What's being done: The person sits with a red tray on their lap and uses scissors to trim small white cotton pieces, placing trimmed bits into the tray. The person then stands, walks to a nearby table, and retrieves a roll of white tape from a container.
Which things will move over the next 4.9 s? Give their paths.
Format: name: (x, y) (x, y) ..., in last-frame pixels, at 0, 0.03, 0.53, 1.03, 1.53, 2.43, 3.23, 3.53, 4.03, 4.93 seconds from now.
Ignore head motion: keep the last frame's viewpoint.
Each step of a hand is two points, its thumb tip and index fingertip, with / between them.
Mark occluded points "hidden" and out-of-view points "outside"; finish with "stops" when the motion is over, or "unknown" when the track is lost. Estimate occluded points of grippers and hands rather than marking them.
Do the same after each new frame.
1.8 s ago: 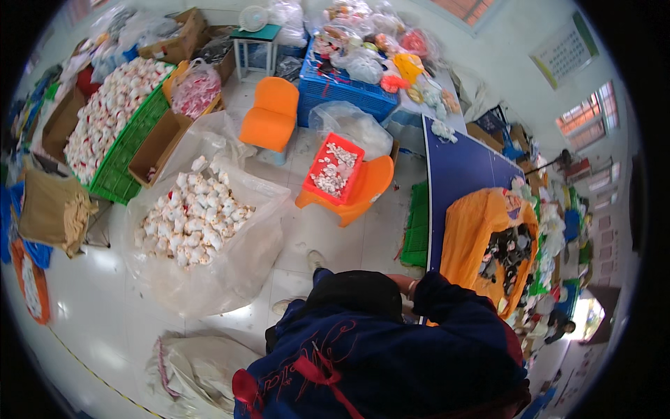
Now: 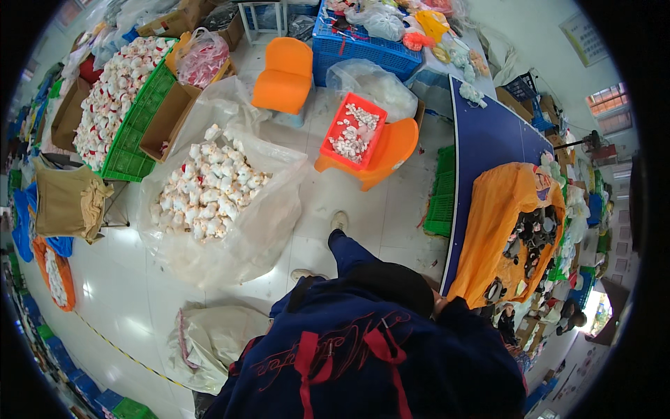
pink patterned fabric bag: (339, 4) (339, 4) (339, 4) (339, 4) (339, 4) (343, 16) (343, 15) (343, 8) (336, 20) (336, 23)
white thread spool: hidden hidden hidden hidden hidden (343, 16) (346, 14) (351, 3) (346, 1) (346, 1)
left hand: (274, 315)/(275, 319) (273, 314)/(273, 318) (257, 258)/(255, 262) (261, 141)/(258, 148) (290, 73)/(290, 74) (332, 11)/(332, 12) (345, 12)/(336, 18) (342, 7)/(347, 10) (326, 20)/(326, 21) (329, 25)/(328, 25)
right hand: (394, 289)/(390, 285) (394, 288)/(390, 285) (410, 252)/(402, 251) (395, 197)/(390, 201) (389, 153)/(386, 158) (368, 113)/(365, 123) (367, 99)/(361, 109) (374, 90)/(370, 99) stops

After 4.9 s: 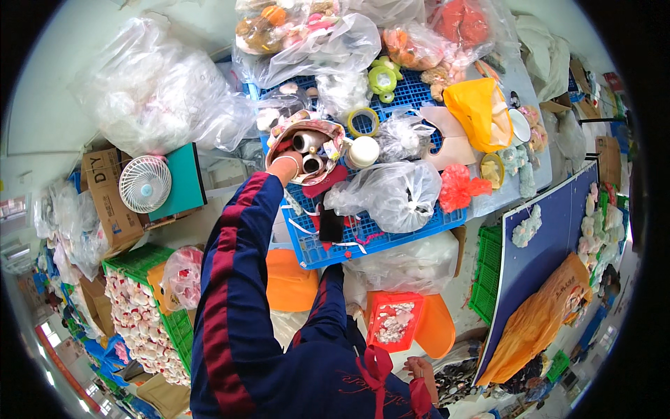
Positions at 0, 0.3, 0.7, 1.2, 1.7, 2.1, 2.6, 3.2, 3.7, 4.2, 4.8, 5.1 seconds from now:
pink patterned fabric bag: (307, 151) (304, 147) (303, 144) (311, 154) (311, 161) (310, 160) (307, 153) (310, 156) (308, 168) (310, 169) stops
white thread spool: (307, 141) (307, 141) (307, 141) (307, 141) (307, 141) (309, 155) (296, 156) stops
left hand: (301, 172)/(297, 163) (297, 167)/(293, 159) (293, 156)/(286, 148) (330, 181)/(310, 164) (324, 200)/(317, 188) (323, 191)/(318, 158) (337, 182)/(331, 177) (314, 179)/(312, 177) (306, 186)/(303, 185) (296, 188)/(301, 186) (335, 200)/(335, 194) (329, 189)/(329, 184)
right hand: (411, 359)/(407, 360) (409, 362)/(406, 361) (408, 360)/(405, 360) (412, 322)/(411, 318) (408, 316)/(410, 310) (344, 211)/(349, 194) (338, 186)/(342, 159) (341, 179)/(345, 166) (335, 187)/(339, 179) (347, 196)/(347, 188) (351, 242)/(345, 231) (352, 247)/(351, 238)

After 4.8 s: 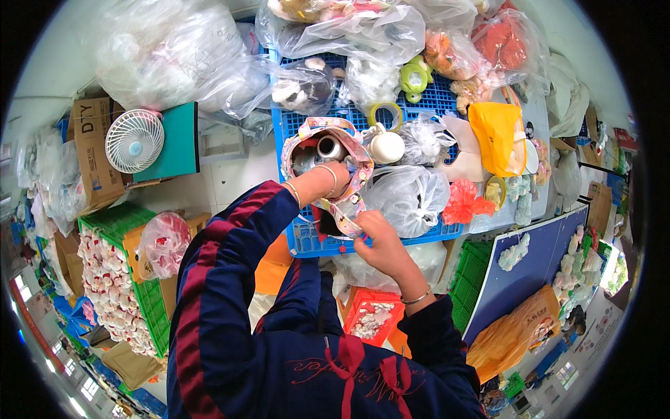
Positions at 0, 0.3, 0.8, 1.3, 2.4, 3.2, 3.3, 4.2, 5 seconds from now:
white tissue sheet: hidden hidden (369, 164) (437, 309) (464, 334) (463, 333) (464, 334) (464, 333) (406, 350)
folded white tissue: hidden hidden (369, 164) (439, 295) (464, 334) (471, 306) (471, 304) (449, 306) (349, 139)
left hand: (340, 190)/(340, 184) (337, 178)/(337, 173) (325, 185)/(329, 181) (408, 301)/(421, 296) (455, 348)/(449, 336) (455, 315)/(471, 305) (456, 312)/(469, 304) (442, 306)/(445, 298) (345, 155)/(359, 137)
right hand: (358, 241)/(355, 229) (357, 246)/(358, 237) (380, 219)/(373, 205) (472, 290)/(464, 263) (451, 355)/(456, 349) (488, 347)/(487, 327) (488, 351)/(489, 329) (481, 329)/(481, 327) (418, 329)/(420, 317)

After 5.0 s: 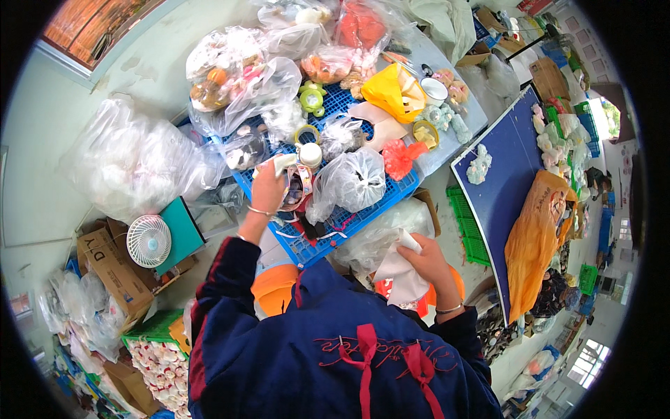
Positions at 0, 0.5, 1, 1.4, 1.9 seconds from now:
pink patterned fabric bag: (290, 186) (271, 185) (259, 180) (259, 176) hidden
white tissue sheet: (402, 272) (391, 295) (388, 304) (378, 312) (428, 333)
folded white tissue: (281, 163) (267, 175) hidden hidden hidden
left hand: (283, 174)/(286, 159) (274, 175)/(274, 166) (265, 166)/(267, 162) (267, 165)/(270, 154) (399, 248)/(405, 242)
right hand: (397, 251)/(396, 243) (387, 279)/(388, 272) (381, 292)/(383, 288) (379, 316)/(381, 309) (421, 340)/(423, 329)

